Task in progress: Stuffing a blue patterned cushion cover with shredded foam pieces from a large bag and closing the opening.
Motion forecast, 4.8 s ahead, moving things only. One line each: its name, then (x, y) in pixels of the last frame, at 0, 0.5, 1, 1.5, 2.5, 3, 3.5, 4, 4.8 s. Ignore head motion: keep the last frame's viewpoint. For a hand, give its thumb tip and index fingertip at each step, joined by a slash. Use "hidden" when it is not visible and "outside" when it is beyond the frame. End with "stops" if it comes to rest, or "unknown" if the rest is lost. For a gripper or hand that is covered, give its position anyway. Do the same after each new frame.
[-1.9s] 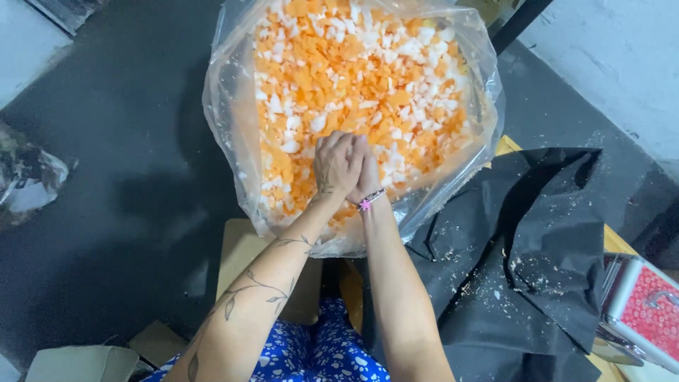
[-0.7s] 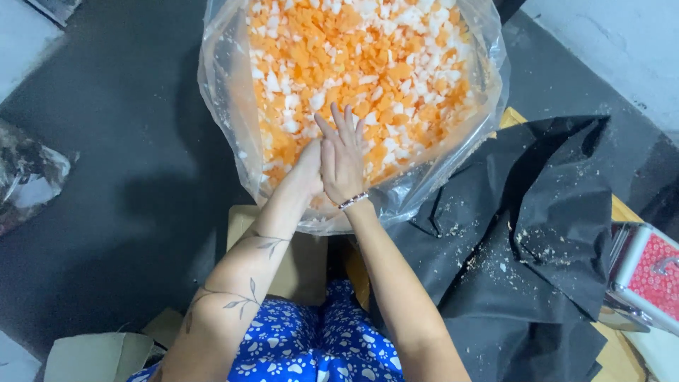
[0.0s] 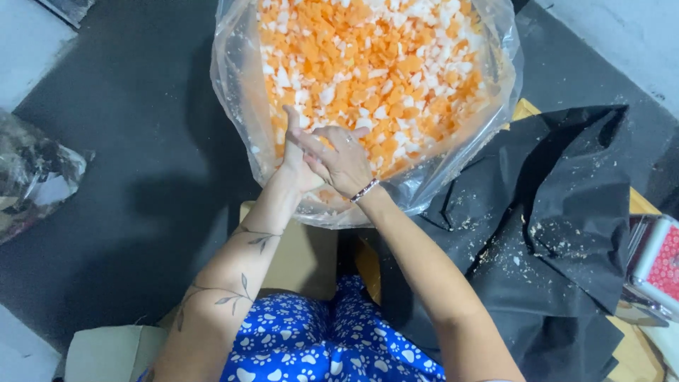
blue paw-print cushion: (324, 337) (324, 337) (324, 337) (324, 337) (324, 337) (324, 337) (324, 337) (367, 357) (369, 359)
handful of shredded foam: (316, 152) (320, 151) (324, 139) (333, 165) (325, 157) (329, 153) (367, 132) (402, 306) hidden
left hand: (283, 107)/(331, 123) (306, 107)/(321, 119) (321, 121)/(325, 135) (316, 129)/(320, 142) (311, 115)/(339, 138) (295, 109)/(350, 124) (320, 115)/(339, 131) (361, 365)/(353, 328) (372, 366)/(365, 360)
right hand: (306, 157)/(300, 133) (315, 141)/(313, 122) (359, 151)/(357, 133) (251, 130)/(252, 128) (327, 162)/(314, 139) (326, 154)/(318, 134) (365, 136)/(358, 128) (409, 296)/(402, 285) (353, 368)/(358, 350)

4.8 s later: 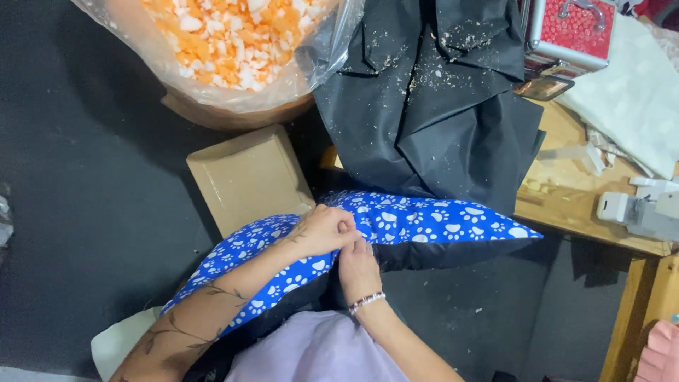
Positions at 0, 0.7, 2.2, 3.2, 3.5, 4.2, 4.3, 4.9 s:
blue paw-print cushion: (355, 236) (335, 234) (342, 232) (321, 239) (317, 241) (318, 237) (316, 235) (318, 244)
left hand: (356, 235)/(350, 235) (327, 210)/(324, 220) (363, 232)/(348, 214) (304, 252)/(298, 240) (283, 291)/(274, 288) (288, 277)/(274, 284) (292, 255)/(281, 257) (238, 40)/(240, 44)
right hand: (347, 252)/(346, 237) (328, 251)/(331, 255) (349, 253)/(353, 258) (351, 246)/(350, 242) (334, 250)/(320, 244) (319, 259)/(325, 228) (329, 255)/(329, 229) (287, 94)/(282, 85)

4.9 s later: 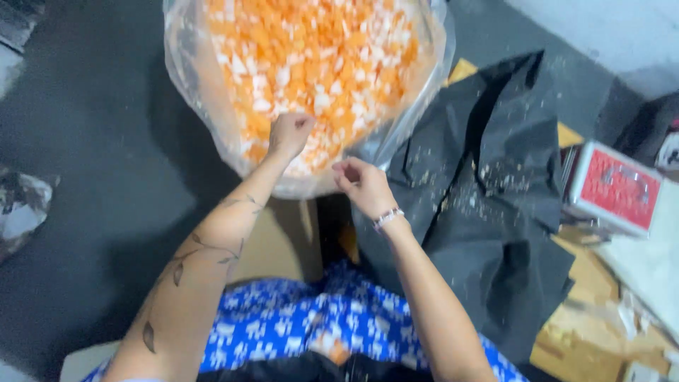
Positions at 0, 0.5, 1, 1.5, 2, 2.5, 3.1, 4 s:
handful of shredded foam: hidden hidden (335, 101) (333, 96) (323, 97) (308, 111) (306, 112) (300, 112)
left hand: (311, 123)/(311, 126) (318, 84)/(296, 77) (337, 85)/(334, 93) (342, 80)/(332, 89) (322, 84)/(316, 98) (308, 80)/(309, 96) (296, 90)/(312, 105) (292, 93)/(300, 102)
right hand: (338, 181)/(336, 172) (329, 115)/(372, 124) (335, 96)/(350, 112) (334, 95)/(340, 108) (342, 85)/(334, 99) (306, 129)/(327, 81) (308, 113)/(298, 90) (316, 114)/(313, 83)

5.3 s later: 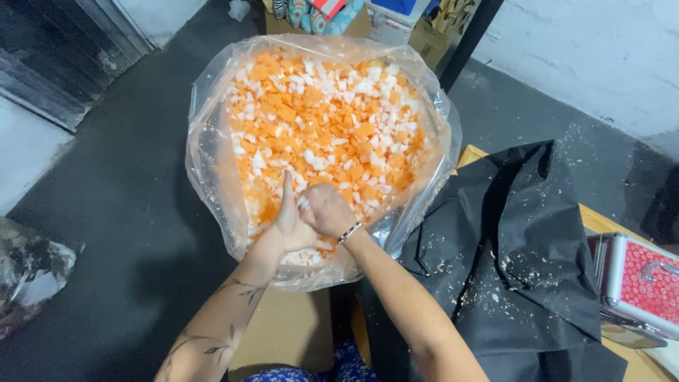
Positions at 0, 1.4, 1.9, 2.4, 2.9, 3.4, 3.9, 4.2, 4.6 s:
blue paw-print cushion: (334, 371) outside outside outside outside outside outside outside outside
handful of shredded foam: (306, 206) outside outside hidden hidden hidden hidden hidden hidden
left hand: (283, 170)/(333, 194) outside outside outside outside outside outside/(382, 368) outside outside
right hand: (301, 208)/(305, 194) outside outside (340, 371)/(348, 374) (356, 368)/(359, 359) (363, 373)/(368, 372) outside outside outside

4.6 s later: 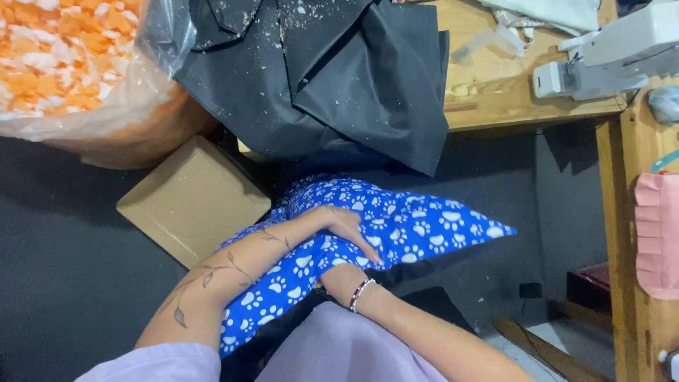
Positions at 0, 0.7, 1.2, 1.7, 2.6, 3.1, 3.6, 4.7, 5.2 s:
blue paw-print cushion: (334, 242) (338, 249) (311, 244) (279, 229) (266, 246) (267, 241) (259, 246) (278, 239) (276, 244)
left hand: (376, 260)/(358, 227) (356, 231)/(350, 215) (326, 266)/(313, 204) (281, 194)/(275, 193) (325, 247)/(302, 229) (316, 237)/(287, 219) (301, 241)/(281, 221) (317, 241)/(297, 232) (313, 255)/(308, 222)
right hand: (321, 270)/(324, 277) (333, 293)/(344, 292) (328, 261)/(330, 258) (297, 229)/(295, 220) (257, 230)/(278, 238) (295, 216)/(279, 216) (321, 199)/(307, 187) (322, 205)/(330, 204) (321, 207)/(329, 203)

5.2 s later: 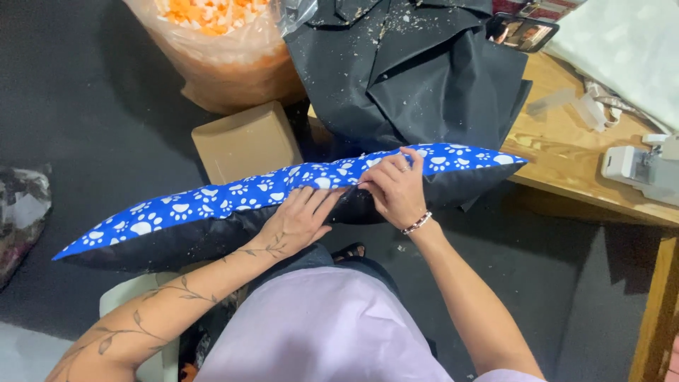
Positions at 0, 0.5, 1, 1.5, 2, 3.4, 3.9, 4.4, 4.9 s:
blue paw-print cushion: (306, 196) (311, 195) (307, 195) (301, 193) (302, 193) (285, 200) (285, 204) (295, 207) (293, 207)
left hand: (330, 224)/(339, 189) (317, 220)/(321, 200) (336, 219)/(337, 185) (327, 209)/(326, 192) (295, 206)/(289, 184) (275, 217)/(274, 220) (270, 208)/(270, 212) (282, 212)/(278, 215) (280, 211)/(279, 215)
right hand: (355, 180)/(363, 181) (356, 176)/(364, 179) (359, 175)/(364, 176) (359, 175)/(363, 177) (361, 175)/(365, 177) (347, 194)/(352, 200) (340, 199)/(339, 188) (347, 191)/(329, 201) (349, 196)/(323, 204)

